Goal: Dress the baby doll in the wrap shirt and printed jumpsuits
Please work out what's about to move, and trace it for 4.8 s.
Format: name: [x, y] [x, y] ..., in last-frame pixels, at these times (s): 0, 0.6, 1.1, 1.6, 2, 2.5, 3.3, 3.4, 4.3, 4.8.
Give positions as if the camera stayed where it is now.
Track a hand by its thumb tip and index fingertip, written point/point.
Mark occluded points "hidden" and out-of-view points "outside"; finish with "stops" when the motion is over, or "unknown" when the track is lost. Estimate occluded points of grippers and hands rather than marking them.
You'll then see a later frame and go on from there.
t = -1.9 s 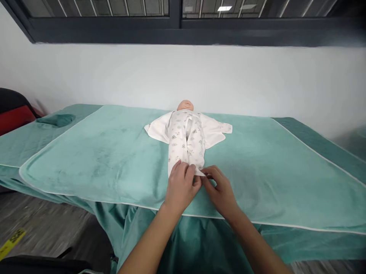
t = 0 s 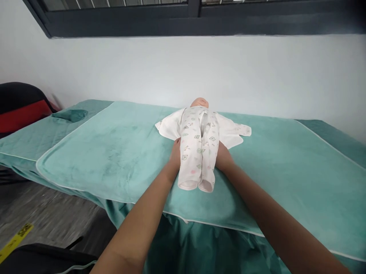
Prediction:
white printed baby wrap shirt: [201, 123] [201, 123] [202, 129] [198, 127] [199, 128] [199, 131] stops
white printed baby pants: [198, 152] [201, 156] [200, 168] stops
right hand: [203, 148]/[202, 141] [211, 154]/[209, 153] [238, 145]/[243, 141] [225, 119]/[223, 120] [209, 110]/[211, 116] [199, 110]/[204, 115] [201, 112]/[202, 114] [203, 112]/[202, 114] [202, 106]/[202, 108] [202, 107]/[201, 107]

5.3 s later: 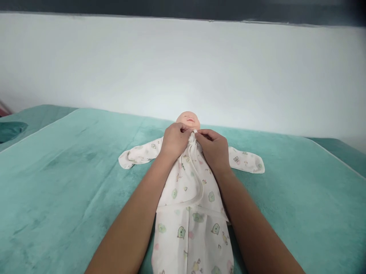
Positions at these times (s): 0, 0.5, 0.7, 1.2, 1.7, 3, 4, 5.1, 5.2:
left hand: [190, 132]/[190, 138] [192, 130]/[192, 134] [190, 132]/[192, 131] [190, 134]/[191, 128] [192, 135]/[194, 130] [185, 139]/[190, 141] [187, 141]/[187, 145] [189, 131]/[191, 140] [193, 130]/[191, 140]
right hand: [198, 135]/[194, 135] [193, 136]/[188, 139] [193, 137]/[189, 139] [194, 138]/[192, 138] [196, 140]/[195, 133] [191, 148]/[204, 153] [196, 155]/[201, 159] [197, 143]/[191, 136] [199, 140]/[189, 137]

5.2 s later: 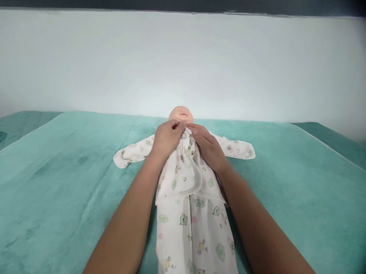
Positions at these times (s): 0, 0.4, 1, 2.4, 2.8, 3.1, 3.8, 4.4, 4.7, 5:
left hand: [185, 123]/[185, 133] [183, 132]/[184, 132] [181, 130]/[185, 130] [182, 127]/[184, 129] [181, 126]/[183, 130] [180, 135]/[182, 141] [183, 140]/[188, 137] [183, 140]/[186, 141] [186, 139]/[188, 144] [180, 143]/[186, 137]
right hand: [192, 132]/[182, 130] [196, 133]/[191, 132] [191, 134]/[183, 137] [191, 135]/[186, 133] [190, 134]/[184, 133] [188, 137]/[197, 146] [192, 137]/[192, 141] [191, 142]/[190, 138] [188, 142]/[188, 139] [192, 138]/[192, 137]

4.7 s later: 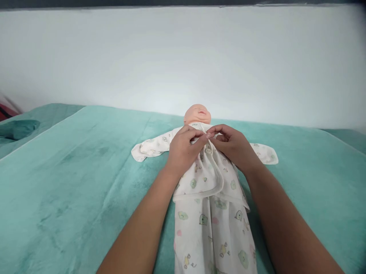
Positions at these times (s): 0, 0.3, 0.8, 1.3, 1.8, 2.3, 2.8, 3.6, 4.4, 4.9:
left hand: [207, 136]/[208, 141] [199, 139]/[206, 134] [208, 149]/[207, 154] [213, 154]/[210, 158] [218, 152]/[213, 152] [212, 153]/[209, 154] [206, 153]/[207, 151] [207, 151]/[203, 143] [211, 147]/[212, 149] [179, 206]/[191, 194]
right hand: [209, 139]/[208, 136] [212, 136]/[212, 135] [212, 151]/[224, 162] [214, 148]/[221, 159] [216, 143]/[220, 157] [213, 156]/[214, 151] [212, 153]/[212, 151] [215, 162]/[215, 151] [217, 148]/[222, 158] [233, 209]/[233, 198]

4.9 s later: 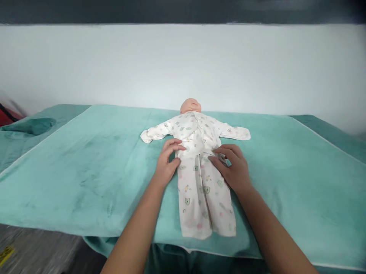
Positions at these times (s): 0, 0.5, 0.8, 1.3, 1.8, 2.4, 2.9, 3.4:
white printed baby wrap shirt: [196, 132] [194, 137] [193, 140] [197, 136] stops
left hand: [179, 161]/[186, 151] [173, 163]/[175, 164] [166, 162]/[169, 160] [147, 140]/[148, 133] [137, 139]/[136, 130] [149, 140]/[147, 132] [155, 174]/[149, 159] [191, 244]/[197, 237]
right hand: [213, 159]/[213, 154] [231, 154]/[229, 155] [226, 160]/[225, 160] [238, 137]/[245, 132] [248, 134]/[249, 133] [235, 133]/[233, 131] [233, 163]/[236, 150] [231, 234]/[232, 230]

